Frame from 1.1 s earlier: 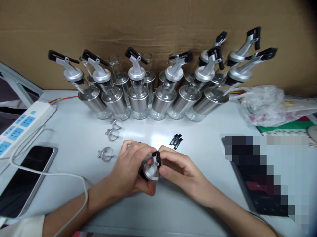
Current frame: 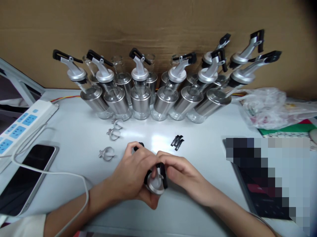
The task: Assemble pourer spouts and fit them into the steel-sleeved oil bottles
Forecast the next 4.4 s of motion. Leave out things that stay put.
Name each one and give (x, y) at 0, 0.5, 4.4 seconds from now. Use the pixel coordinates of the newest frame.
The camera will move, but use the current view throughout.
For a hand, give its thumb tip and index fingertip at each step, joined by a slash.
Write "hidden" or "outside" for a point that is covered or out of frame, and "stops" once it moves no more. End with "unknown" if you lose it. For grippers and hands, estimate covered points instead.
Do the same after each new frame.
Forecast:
silver pourer spout with black lever: (156, 180) (157, 170) (169, 87)
steel-sleeved glass oil bottle: (166, 79) (166, 79) (158, 168)
left hand: (157, 188)/(159, 164) (152, 174)/(161, 153) (165, 186)/(161, 156)
right hand: (162, 170)/(157, 181) (168, 165)/(158, 171) (179, 50)/(165, 89)

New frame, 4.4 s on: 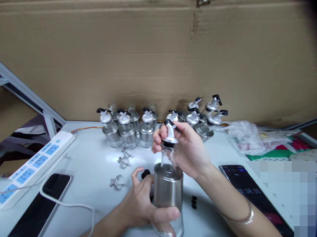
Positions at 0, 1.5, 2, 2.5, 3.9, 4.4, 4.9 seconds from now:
silver pourer spout with black lever: (170, 136) (157, 137) (156, 138) (155, 138) (153, 139) (154, 135) (184, 122)
steel-sleeved glass oil bottle: (168, 190) (162, 190) (161, 189) (162, 191) (160, 193) (162, 188) (171, 141)
steel-sleeved oil bottle with spout: (168, 122) (168, 122) (168, 122) (168, 122) (168, 122) (168, 122) (162, 130)
right hand: (173, 118)/(168, 138) (163, 125)/(148, 140) (159, 129)/(148, 140) (148, 153)/(150, 116) (155, 132)/(141, 134) (158, 128)/(147, 138) (178, 122)/(173, 121)

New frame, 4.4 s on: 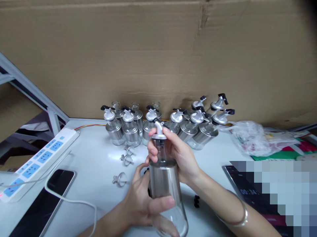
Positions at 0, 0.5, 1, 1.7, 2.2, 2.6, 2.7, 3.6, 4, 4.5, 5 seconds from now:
silver pourer spout with black lever: (159, 133) (190, 120) (175, 118) (177, 115) stops
steel-sleeved glass oil bottle: (166, 186) (176, 139) (166, 133) (169, 131) stops
steel-sleeved oil bottle with spout: (172, 127) (168, 128) (169, 117) stops
silver spout body: (120, 179) (120, 179) (120, 179) (120, 179) (120, 179) hidden hidden hidden (139, 162) (150, 160) (158, 164)
black ribbed stopper: hidden (144, 191) (144, 191) (144, 191) (142, 201) (137, 219) (135, 215) (138, 206) stops
left hand: (176, 224)/(174, 193) (152, 176)/(157, 165) (152, 178)/(158, 168) (124, 166)/(128, 157) (124, 165)/(129, 156) (117, 159)/(119, 151) (116, 158)/(118, 151) (116, 159)/(121, 151) (134, 159)/(132, 155) (148, 164)/(151, 166) (150, 168)/(156, 167)
right hand: (163, 126)/(152, 136) (185, 120)/(179, 119) (171, 116)/(169, 117) (148, 153)/(141, 150) (148, 213)/(138, 193) (147, 197)/(139, 193) (136, 206)/(134, 195) (119, 207)/(122, 188) (143, 164)/(145, 171) (161, 176)/(154, 176) (165, 175)/(164, 176)

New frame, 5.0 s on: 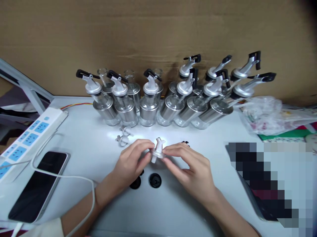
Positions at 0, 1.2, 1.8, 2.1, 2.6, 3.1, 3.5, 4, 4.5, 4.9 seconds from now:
silver spout body: (158, 151) (161, 152) (161, 154) (164, 155) (169, 159) (170, 158) (170, 157) (169, 156) (170, 156) (172, 157)
small black nozzle tip: hidden hidden (195, 175) (187, 167) (177, 151) (174, 153) (173, 153) (173, 152) (174, 154) (175, 155)
left hand: (148, 151)/(154, 149) (150, 155)/(157, 155) (149, 156)/(158, 157) (150, 157)/(162, 158) (156, 162)/(166, 165) (156, 162)/(165, 165) (156, 160)/(165, 163) (155, 159)/(164, 163) (156, 160)/(165, 163) (153, 161)/(164, 164)
right hand: (165, 157)/(163, 158) (177, 162)/(174, 159) (197, 171)/(195, 176) (191, 169)/(188, 172) (178, 153)/(177, 147) (176, 154)/(172, 149) (177, 154)/(170, 151) (178, 154)/(170, 151) (176, 156)/(170, 153) (177, 151)/(165, 149)

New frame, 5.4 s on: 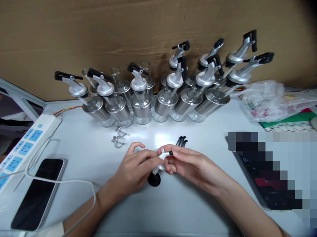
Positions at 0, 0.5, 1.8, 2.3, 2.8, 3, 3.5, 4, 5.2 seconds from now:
silver spout body: (161, 159) (160, 159) (167, 147) (166, 151) (170, 145) (172, 143) (174, 139) (169, 146) (164, 156)
small black nozzle tip: (171, 153) (169, 151) (178, 140) (176, 145) (183, 139) (184, 137) (186, 135) (181, 141) (175, 148)
black ribbed stopper: (154, 178) (154, 178) (156, 165) (159, 163) (162, 158) (163, 157) (157, 154) (159, 156) (157, 165)
left hand: (150, 160)/(164, 163) (149, 157)/(160, 158) (156, 157)/(149, 165) (152, 156)/(152, 164) (153, 160)/(156, 160) (152, 158)/(161, 159) (151, 158)/(151, 159) (152, 158)/(153, 157) (153, 169)/(161, 153)
right hand: (171, 152)/(161, 154) (169, 149)/(159, 152) (177, 139)/(167, 140) (176, 144)/(166, 144) (183, 138)/(171, 137) (183, 136)/(173, 135) (184, 134)/(177, 132) (179, 139)/(169, 138) (174, 148)/(164, 148)

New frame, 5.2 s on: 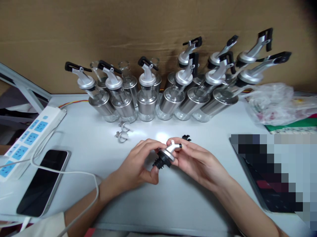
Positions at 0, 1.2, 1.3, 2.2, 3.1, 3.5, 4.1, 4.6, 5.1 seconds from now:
silver spout body: (169, 152) (167, 155) (167, 156) (160, 147) (160, 146) (159, 149) (159, 152) (159, 154) (159, 151)
black ribbed stopper: (162, 160) (161, 162) (161, 162) (160, 154) (160, 152) (159, 156) (160, 159) (161, 161) (162, 158)
left hand: (157, 165)/(166, 149) (157, 166)/(163, 155) (157, 166)/(164, 155) (157, 158)/(160, 145) (156, 157)/(155, 157) (155, 161)/(152, 161) (156, 165)/(151, 164) (155, 167)/(148, 166) (157, 161)/(153, 160)
right hand: (180, 145)/(169, 145) (179, 147)/(169, 148) (179, 147)/(168, 149) (165, 158)/(162, 146) (164, 158)/(158, 148) (164, 164)/(159, 151) (166, 167)/(162, 158) (167, 169)/(164, 164) (164, 167)/(164, 154)

